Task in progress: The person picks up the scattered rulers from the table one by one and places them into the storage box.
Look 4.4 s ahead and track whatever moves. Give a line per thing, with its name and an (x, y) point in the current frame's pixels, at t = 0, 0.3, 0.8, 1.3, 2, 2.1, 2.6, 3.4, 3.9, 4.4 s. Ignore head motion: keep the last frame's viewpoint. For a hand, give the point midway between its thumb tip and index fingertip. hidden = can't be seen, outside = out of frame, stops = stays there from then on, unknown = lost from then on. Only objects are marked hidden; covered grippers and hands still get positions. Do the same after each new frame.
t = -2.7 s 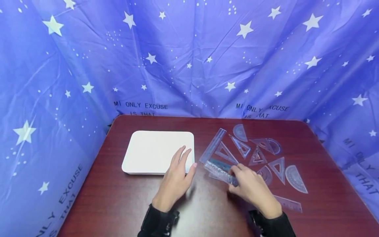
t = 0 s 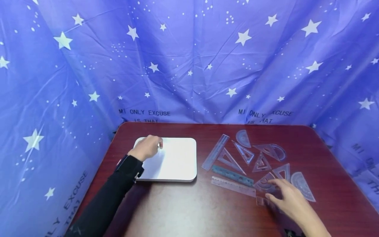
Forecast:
pale pink transparent ruler: (280, 206) (280, 206) (282, 207) (282, 209) (279, 212) (280, 213) (276, 200) (225, 169) (220, 170) (206, 166)
left hand: (160, 148) (163, 147) (162, 148) (171, 145) (179, 145) (179, 146) (186, 150) (222, 168) (217, 168) (206, 161)
right hand: (270, 189) (276, 197) (278, 202) (278, 206) (280, 213) (281, 213) (272, 201) (225, 163) (218, 166) (216, 166)

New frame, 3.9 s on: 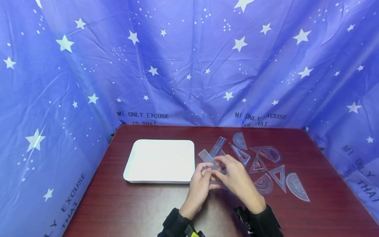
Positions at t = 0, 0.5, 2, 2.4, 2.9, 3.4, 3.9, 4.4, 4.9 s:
pale pink transparent ruler: (219, 169) (205, 165) (157, 157) (156, 157) (156, 160) hidden hidden hidden hidden
left hand: (215, 168) (204, 162) (157, 158) (155, 159) (161, 153) (176, 152) (181, 160) (181, 167) (182, 169)
right hand: (216, 166) (215, 166) (260, 185) (266, 188) (265, 186) (250, 162) (218, 152) (215, 160) (212, 156)

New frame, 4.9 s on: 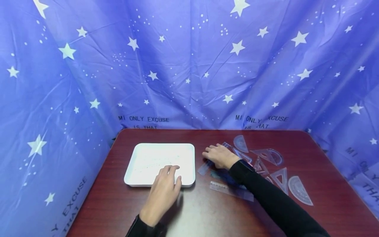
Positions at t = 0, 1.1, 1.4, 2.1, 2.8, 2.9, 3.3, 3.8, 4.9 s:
long clear blue-striped ruler: (213, 159) (217, 161) (215, 167) (207, 181) (199, 173) (195, 169) (176, 155) (162, 159) (159, 166)
left hand: (181, 172) (187, 173) (191, 171) (205, 174) (198, 166) (194, 162) (176, 154) (165, 160) (160, 159)
right hand: (212, 159) (219, 163) (215, 167) (207, 172) (211, 173) (214, 174) (234, 176) (249, 178) (250, 180)

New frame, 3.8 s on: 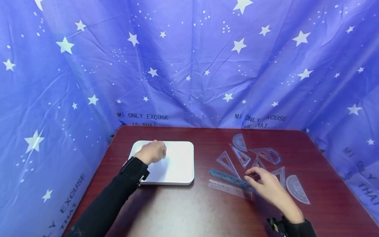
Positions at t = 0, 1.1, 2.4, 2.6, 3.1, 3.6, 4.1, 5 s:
long clear blue-striped ruler: (162, 157) (158, 164) (155, 167) stops
clear ruler with dark markings: (230, 189) (230, 189) (230, 190) (230, 191) (229, 186) (222, 175) (214, 175) (181, 161)
left hand: (164, 158) (159, 157) (183, 164) (185, 168) (190, 171) (204, 174) (211, 173) (187, 155)
right hand: (248, 177) (249, 179) (230, 192) (230, 192) (228, 187) (221, 173) (213, 173) (225, 181)

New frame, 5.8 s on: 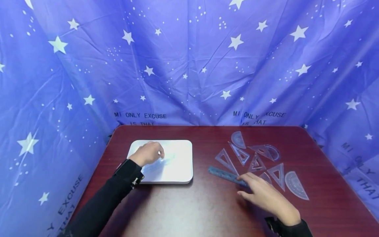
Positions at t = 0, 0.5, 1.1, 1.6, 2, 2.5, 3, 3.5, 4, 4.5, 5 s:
teal ruler: (229, 176) (229, 176) (229, 176) (229, 176) (228, 176) (228, 177) (227, 179) (222, 171) (215, 170) (208, 171) (182, 156)
left hand: (163, 158) (160, 157) (159, 156) (170, 143) (172, 151) (179, 160) (185, 165) (201, 167) (211, 170) (206, 169) (184, 150)
right hand: (240, 189) (243, 189) (242, 188) (232, 176) (226, 176) (227, 178) (226, 178) (220, 170) (214, 167) (212, 170) (215, 173)

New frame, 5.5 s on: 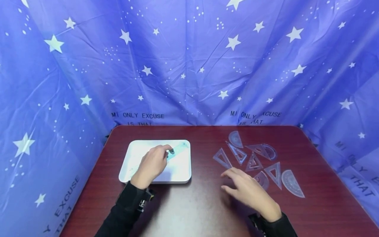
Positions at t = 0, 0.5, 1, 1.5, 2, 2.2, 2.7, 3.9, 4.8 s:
teal ruler: (166, 154) (155, 161) stops
clear triangular set square: (223, 160) (223, 160) (223, 160) (223, 160) (223, 160) (223, 160) (223, 159) (221, 161) (211, 164)
left hand: (171, 153) (160, 155) (158, 153) (159, 153) (165, 150) (170, 145) (181, 147) (186, 163) (205, 162)
right hand: (224, 183) (236, 189) (241, 190) (243, 189) (242, 178) (239, 168) (225, 158) (223, 162) (214, 164)

